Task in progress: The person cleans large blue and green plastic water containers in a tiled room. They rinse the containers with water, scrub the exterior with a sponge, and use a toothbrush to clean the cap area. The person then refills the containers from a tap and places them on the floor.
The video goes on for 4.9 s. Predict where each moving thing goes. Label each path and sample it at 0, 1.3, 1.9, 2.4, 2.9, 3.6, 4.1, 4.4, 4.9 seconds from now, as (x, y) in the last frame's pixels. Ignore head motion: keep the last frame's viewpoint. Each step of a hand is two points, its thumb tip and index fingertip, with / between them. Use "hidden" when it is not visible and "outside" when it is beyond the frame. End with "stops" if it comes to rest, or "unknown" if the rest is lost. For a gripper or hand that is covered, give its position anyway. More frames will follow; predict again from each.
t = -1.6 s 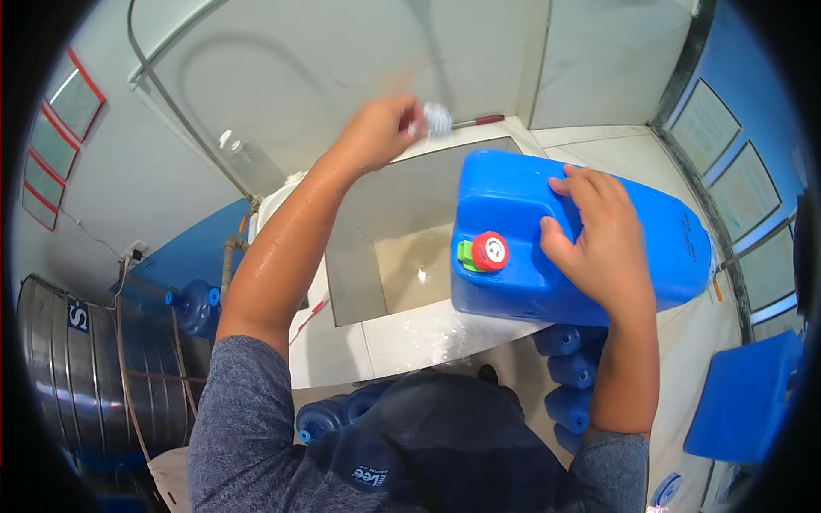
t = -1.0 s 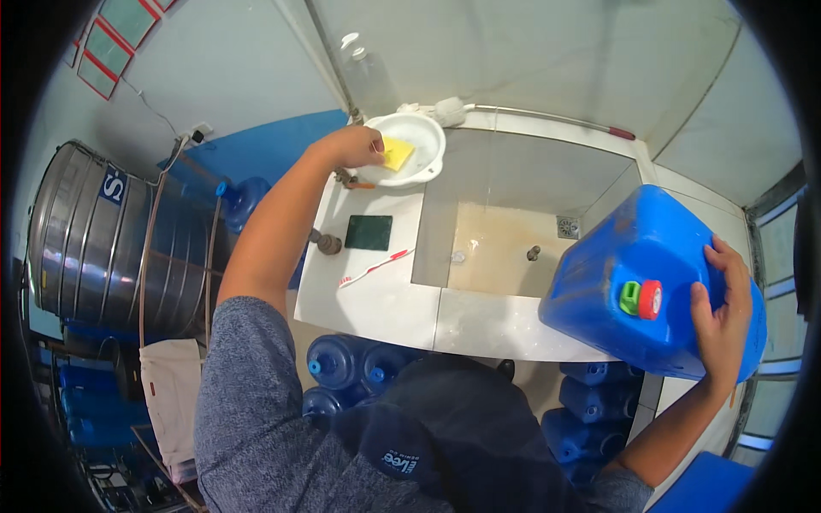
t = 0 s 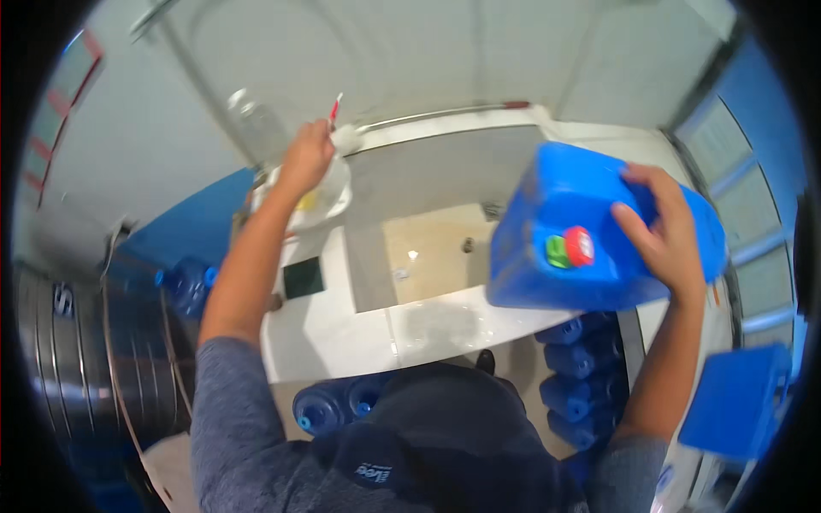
blue plastic water container with red spigot: (600, 231) (652, 265) (633, 249) (624, 239) (631, 235) (623, 235) (616, 235) (616, 236) (622, 239)
red and white toothbrush: (333, 115) (717, 167) (667, 218) (663, 201) (647, 211) (649, 216) (641, 216) (647, 221) (667, 213)
left hand: (334, 141)/(336, 130) (581, 286)/(581, 246) (595, 293)/(572, 192) (593, 287)/(576, 190) (588, 293)/(570, 192) (589, 297)/(571, 189) (583, 304)/(554, 179) (585, 299)/(557, 171) (583, 297)/(552, 168)
right hand: (627, 215)/(640, 172) (710, 183)/(695, 160) (626, 220)/(639, 214) (606, 219)/(621, 218) (604, 228)/(617, 225) (603, 231)/(615, 237) (588, 234)/(599, 242) (596, 243)/(606, 241) (595, 230)/(606, 236)

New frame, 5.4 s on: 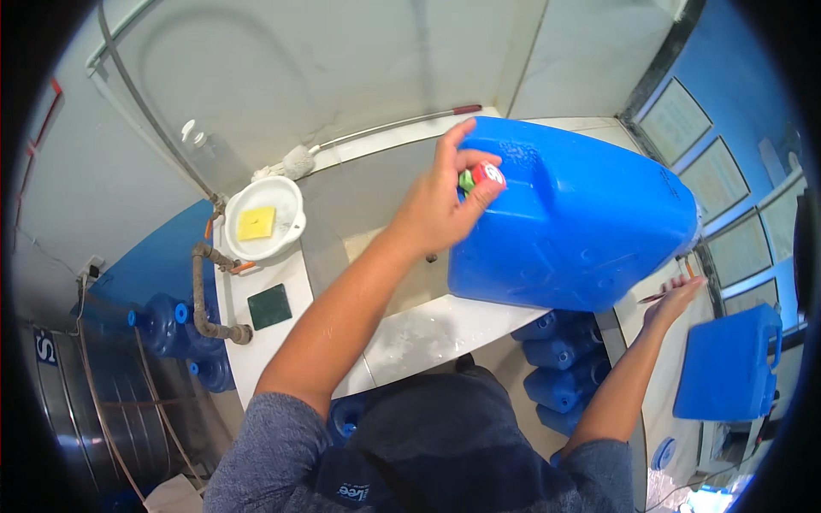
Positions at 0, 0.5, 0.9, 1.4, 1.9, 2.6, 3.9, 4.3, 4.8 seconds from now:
blue plastic water container with red spigot: (571, 215) (446, 212) (494, 195) (499, 195) (474, 205) (472, 201) (388, 143) (385, 132) (409, 148)
red and white toothbrush: (667, 294) (551, 220) (594, 212) (593, 211) (582, 220) (570, 254) hidden hidden hidden
left hand: (509, 195)/(479, 134) (351, 141)/(353, 157) (259, 151)/(250, 157) (220, 215)/(211, 240) (370, 156)/(364, 150) (370, 133)/(369, 140) (350, 52)/(335, 55) (347, 39)/(329, 45) (354, 72)/(335, 49)
right hand: (698, 276)/(691, 271) (527, 227)/(535, 212) (565, 221)/(570, 202) (569, 221)/(572, 199) (552, 232)/(555, 210) (538, 252)/(546, 233) (435, 216)/(439, 213) (429, 213)/(436, 206) (481, 209)/(486, 202)

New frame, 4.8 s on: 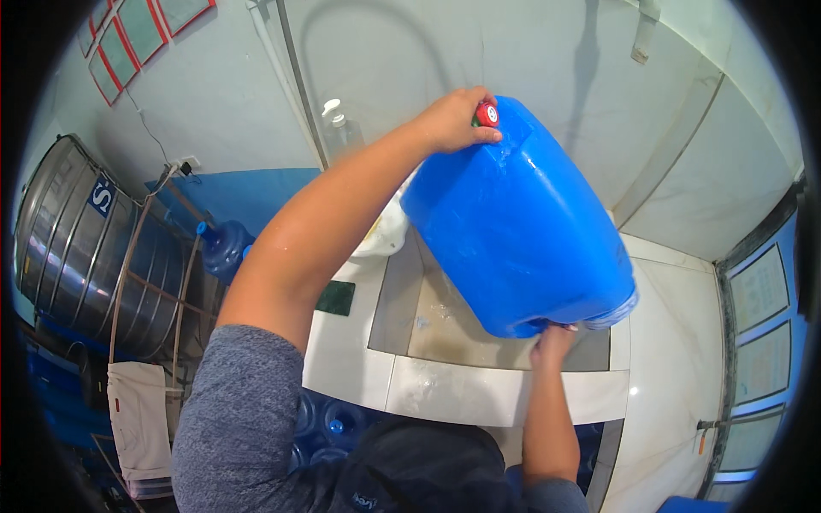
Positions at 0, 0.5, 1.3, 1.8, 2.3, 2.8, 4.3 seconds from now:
blue plastic water container with red spigot: (520, 224) (541, 275) (479, 296) (476, 288) (468, 289) (470, 302) (509, 291)
red and white toothbrush: hidden (613, 319) (498, 209) (500, 179) (495, 199) (336, 299) (336, 299)
yellow sponge: (358, 222) (358, 222) (358, 222) (358, 222) (358, 222) (358, 222) (556, 238)
left hand: (499, 134)/(489, 102) (501, 160)/(489, 179) (481, 261)/(470, 233) (456, 256)/(443, 243) (454, 269)/(442, 253) (477, 313)/(469, 279) (522, 285)/(522, 269)
right hand: (556, 305)/(563, 300) (587, 302)/(599, 301) (477, 217)/(487, 222) (470, 178)/(475, 182) (472, 189)/(483, 196) (340, 261)/(342, 253) (563, 247)/(564, 234)

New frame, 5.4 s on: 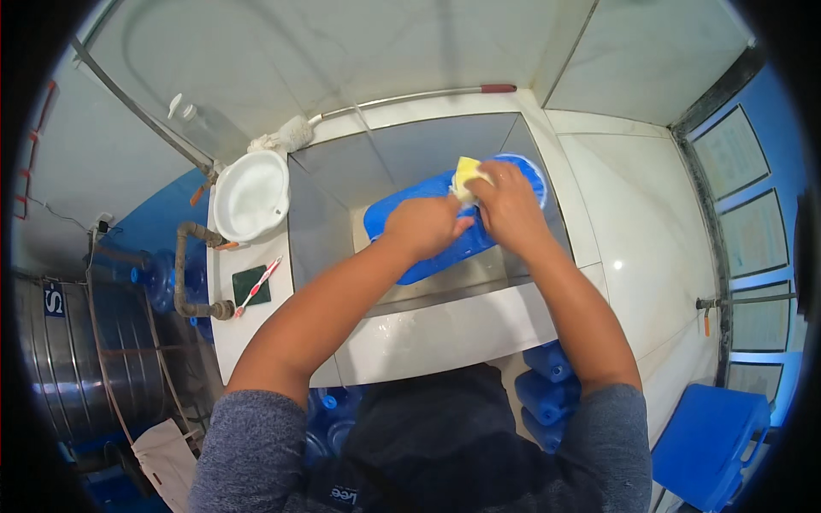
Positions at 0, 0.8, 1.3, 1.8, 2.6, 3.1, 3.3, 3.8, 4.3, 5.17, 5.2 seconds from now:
blue plastic water container with red spigot: (449, 224) (461, 225) (445, 192) (440, 205) (454, 205) (443, 233) (421, 239) (417, 251) (427, 222) (392, 223) (392, 225)
yellow sponge: (470, 177) (504, 176) (479, 177) (502, 132) (493, 186) (496, 177) (474, 193) (473, 141) (425, 204) (392, 238) (422, 247)
left hand: (468, 223)/(445, 213) (482, 234)/(461, 221) (462, 183)/(437, 181) (446, 212)/(424, 205) (468, 200)/(496, 166) (474, 229)/(473, 169) (466, 228)/(444, 169) (454, 264)/(428, 188) (407, 174)/(375, 140) (242, 232)/(276, 261) (240, 231)/(274, 263)
right hand: (495, 186)/(482, 173) (486, 185)/(485, 184) (483, 191)/(489, 177) (496, 147)/(494, 140) (496, 185)/(489, 182) (499, 195)/(496, 177) (487, 218)/(484, 199) (476, 159)/(465, 159) (427, 234)/(449, 206) (403, 230)/(403, 211) (432, 243)/(431, 227)

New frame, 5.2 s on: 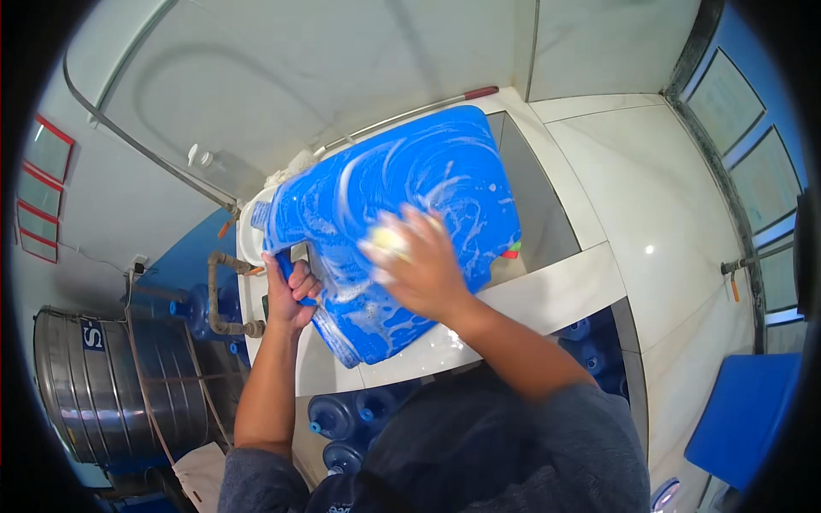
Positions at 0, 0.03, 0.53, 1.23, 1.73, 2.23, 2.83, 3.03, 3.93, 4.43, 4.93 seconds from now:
blue plastic water container with red spigot: (391, 231) (391, 232) (389, 229) (407, 264) (390, 221) (387, 238) (412, 241) (401, 254) (407, 223) (399, 234) (398, 234)
yellow sponge: (387, 242) (417, 247) (505, 218) (367, 178) (524, 160) (423, 126) (330, 130) (301, 179) (270, 225) stops
left hand: (260, 252)/(292, 274) (258, 251)/(290, 276) (251, 280)/(290, 306) (417, 279)/(372, 199) (258, 291)/(308, 296) (369, 273)/(327, 203) (433, 203)/(414, 179) (415, 208)/(398, 189) (380, 170)/(369, 168) (371, 185)/(360, 182) (370, 188)/(360, 183)
right hand: (394, 233)/(392, 217) (423, 241)/(420, 227) (488, 227)/(496, 205) (384, 198)/(380, 188) (517, 173)/(522, 156) (436, 136)/(422, 125) (325, 136)/(333, 129) (296, 185)/(302, 172) (350, 131)/(344, 136) (359, 149)/(371, 141) (365, 165)/(369, 160)

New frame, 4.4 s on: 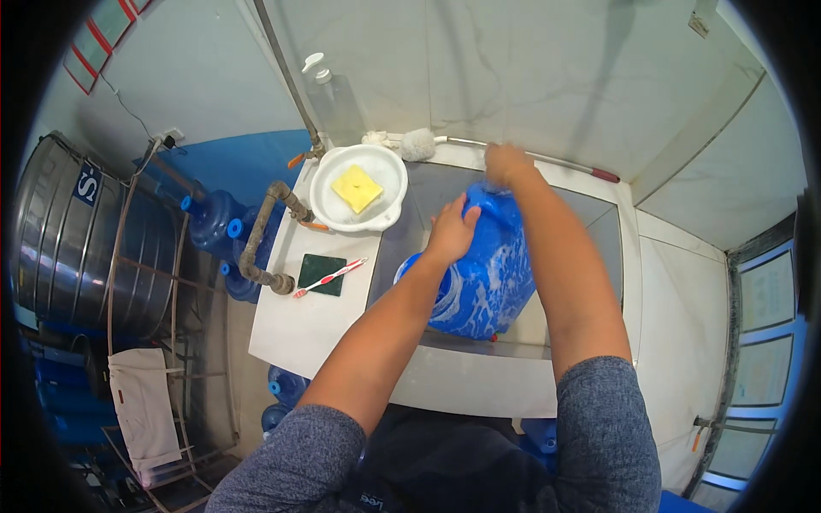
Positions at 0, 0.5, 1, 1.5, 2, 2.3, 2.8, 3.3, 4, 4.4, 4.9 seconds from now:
blue plastic water container with red spigot: (477, 267) (475, 265) (459, 273) (469, 269) (478, 266) (478, 265) (475, 266) (477, 267) (477, 265) (477, 264) (513, 266)
right hand: (484, 165)/(494, 163) (481, 184)/(481, 179) (473, 183)/(477, 174) (470, 188)/(474, 181) (491, 178)/(485, 177) (486, 171)/(479, 165) (482, 174)/(482, 171) (502, 202)/(494, 186) (483, 190)/(497, 185) (480, 163)/(481, 169) (530, 233)/(542, 224)

